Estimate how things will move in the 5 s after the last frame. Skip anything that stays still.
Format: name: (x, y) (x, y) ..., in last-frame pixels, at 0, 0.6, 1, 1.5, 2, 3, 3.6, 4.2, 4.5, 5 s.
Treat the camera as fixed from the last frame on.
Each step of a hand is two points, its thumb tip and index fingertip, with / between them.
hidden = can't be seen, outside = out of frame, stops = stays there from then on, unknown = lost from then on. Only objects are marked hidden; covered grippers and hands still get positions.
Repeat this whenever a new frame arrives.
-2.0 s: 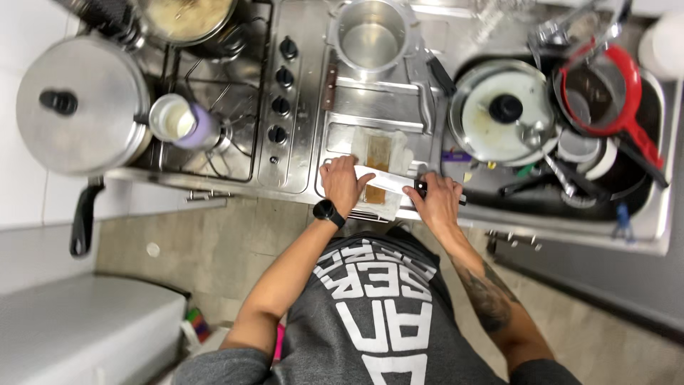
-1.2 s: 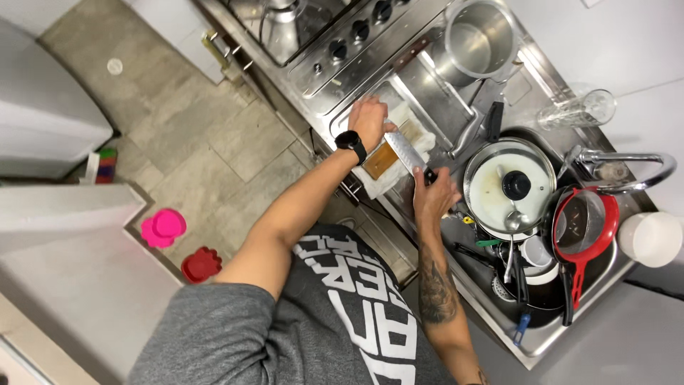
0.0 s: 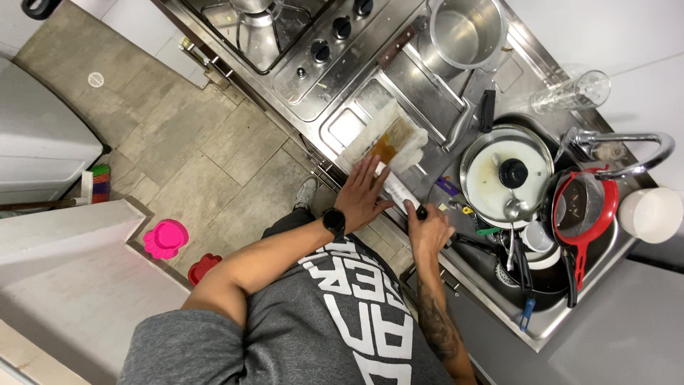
black-handled santoku knife: (406, 199) (407, 202) (411, 195) (413, 188) (421, 183) (422, 183) (392, 191) (391, 175) (400, 155) (403, 142)
left hand: (399, 203)/(390, 165) (387, 204)/(384, 169) (390, 196)/(386, 160) (384, 194)/(380, 161) (396, 185)/(394, 154) (398, 180)/(396, 151) (367, 179)/(367, 153) (367, 147)/(365, 139) (370, 129)/(367, 120) (369, 115)/(366, 107)
right hand: (407, 200)/(420, 212) (407, 208)/(419, 218) (409, 202)/(422, 208) (409, 195)/(424, 198) (416, 190)/(431, 195) (419, 189)/(434, 193) (392, 195)/(406, 200) (389, 178)/(406, 182) (400, 158)/(421, 162) (407, 146)/(432, 155)

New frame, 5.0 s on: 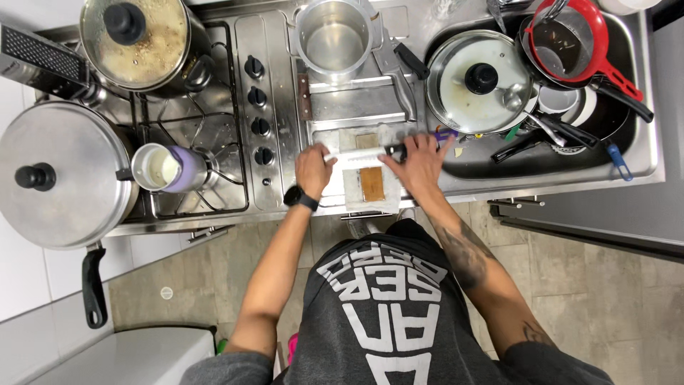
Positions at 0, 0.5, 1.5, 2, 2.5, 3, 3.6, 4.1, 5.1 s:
black-handled santoku knife: (375, 155) (375, 154) (376, 145) (379, 150) (381, 155) (381, 166) (379, 156) (381, 166) (379, 176)
left hand: (335, 160)/(327, 157) (334, 158)/(326, 154) (335, 146)/(328, 141) (338, 153)/(330, 147) (340, 159)/(333, 154) (341, 170)/(333, 165) (339, 157)/(332, 150) (339, 168)/(332, 161) (339, 177)/(333, 170)
right hand: (380, 159)/(404, 145) (383, 160)/(404, 144) (383, 150)/(407, 138) (387, 156)/(409, 142) (387, 163)/(410, 151) (389, 172)/(411, 158) (386, 158)/(410, 146) (389, 173)/(412, 162) (387, 183)/(410, 171)

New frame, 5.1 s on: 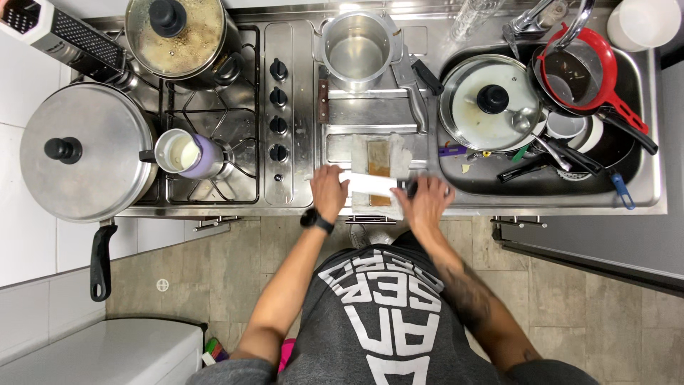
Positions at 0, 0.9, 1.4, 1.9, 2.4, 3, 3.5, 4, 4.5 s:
black-handled santoku knife: (386, 185) (402, 185) (414, 181) (411, 183) (423, 188) (432, 211) (419, 202) (377, 161) (397, 194)
left hand: (347, 183)/(342, 175) (362, 182)/(357, 174) (374, 178)/(367, 170) (381, 204)/(369, 188) (406, 209)/(384, 194) (412, 226)/(394, 207) (401, 214)/(381, 197) (351, 156)/(335, 146) (368, 190)/(348, 179)
right hand: (393, 191)/(416, 183) (408, 192)/(430, 182) (418, 187)/(441, 179) (416, 188)/(435, 178) (431, 192)/(449, 183) (438, 217)/(460, 214) (423, 208)/(446, 203) (377, 172)/(400, 167) (394, 204)/(417, 196)

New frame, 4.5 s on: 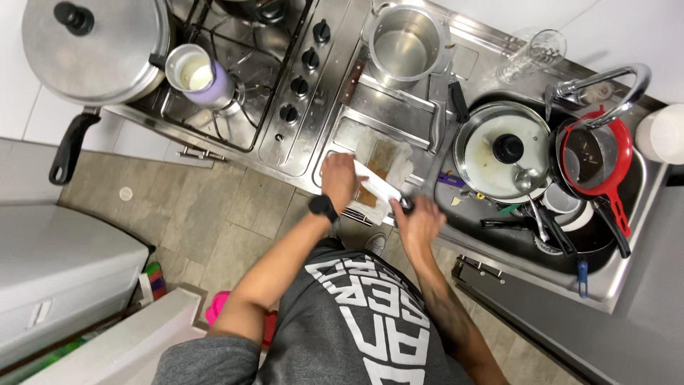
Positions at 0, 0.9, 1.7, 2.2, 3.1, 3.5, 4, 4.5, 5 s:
black-handled santoku knife: (391, 195) (384, 184) (389, 171) (384, 177) (383, 181) (389, 163) (382, 187) (387, 169) (390, 162)
left hand: (366, 181)/(353, 163) (354, 176)/(339, 163) (379, 176)/(365, 159) (373, 183)/(362, 165) (373, 187)/(362, 167) (381, 168)/(368, 150) (375, 192)/(360, 174) (376, 174)/(365, 157) (380, 167)/(369, 150)
right hand: (385, 202)/(409, 204) (385, 194)/(408, 189) (384, 181)/(409, 175) (381, 189)/(402, 180) (381, 193)/(402, 184) (387, 172)/(410, 165) (378, 196)/(402, 189) (385, 180)/(406, 172) (392, 173)/(412, 166)

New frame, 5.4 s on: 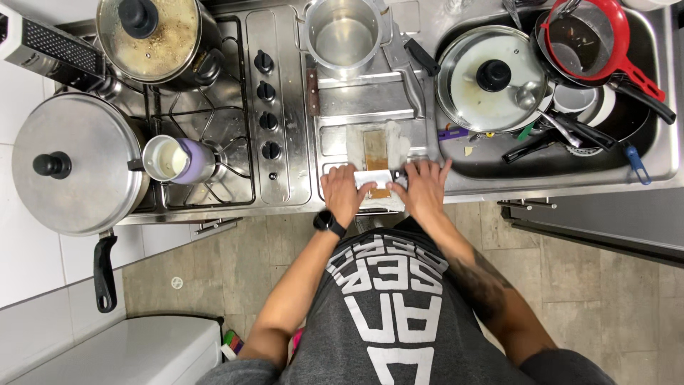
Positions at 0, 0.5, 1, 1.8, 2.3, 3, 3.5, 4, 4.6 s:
black-handled santoku knife: (383, 178) (380, 148) (380, 169) (381, 155) (382, 173) (380, 161) (380, 152) (382, 186) (382, 176)
left hand: (375, 187)/(356, 177) (373, 157)/(353, 148) (373, 179)/(355, 169) (374, 163)/(354, 153) (374, 182)/(356, 172) (373, 171)/(354, 161) (374, 160)/(355, 151) (377, 195)/(356, 184) (376, 184)/(356, 175)
right hand: (389, 188)/(403, 171) (387, 157)/(401, 141) (387, 178)/(401, 160) (390, 163)/(402, 144) (390, 183)/(402, 164) (387, 169)/(398, 150) (388, 160)/(401, 144) (389, 194)/(399, 174) (390, 186)/(399, 166)

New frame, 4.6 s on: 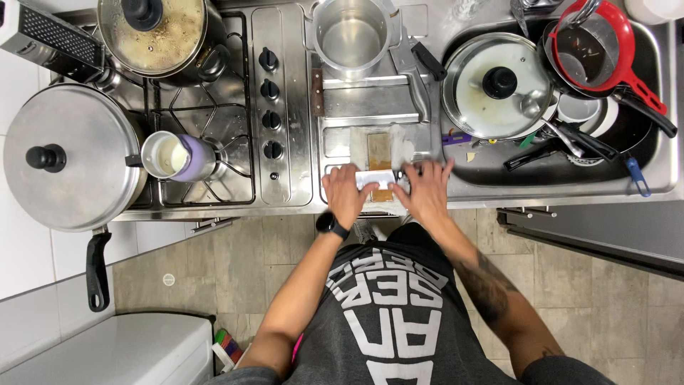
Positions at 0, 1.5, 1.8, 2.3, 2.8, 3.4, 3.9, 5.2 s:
black-handled santoku knife: (385, 178) (386, 164) (385, 187) (384, 157) (385, 160) (387, 180) (386, 168) (405, 171)
left hand: (379, 186)/(359, 176) (377, 176)/(360, 163) (381, 197)/(361, 184) (377, 169)/(360, 155) (380, 172)/(360, 160) (357, 185)/(341, 176) (356, 174)/(339, 162) (376, 179)/(356, 168)
right hand: (392, 188)/(403, 168) (388, 175)/(404, 157) (387, 196)/(404, 170) (388, 168)/(407, 145) (389, 172)/(407, 148) (387, 190)/(405, 169) (390, 180)/(409, 161) (409, 181)/(428, 166)

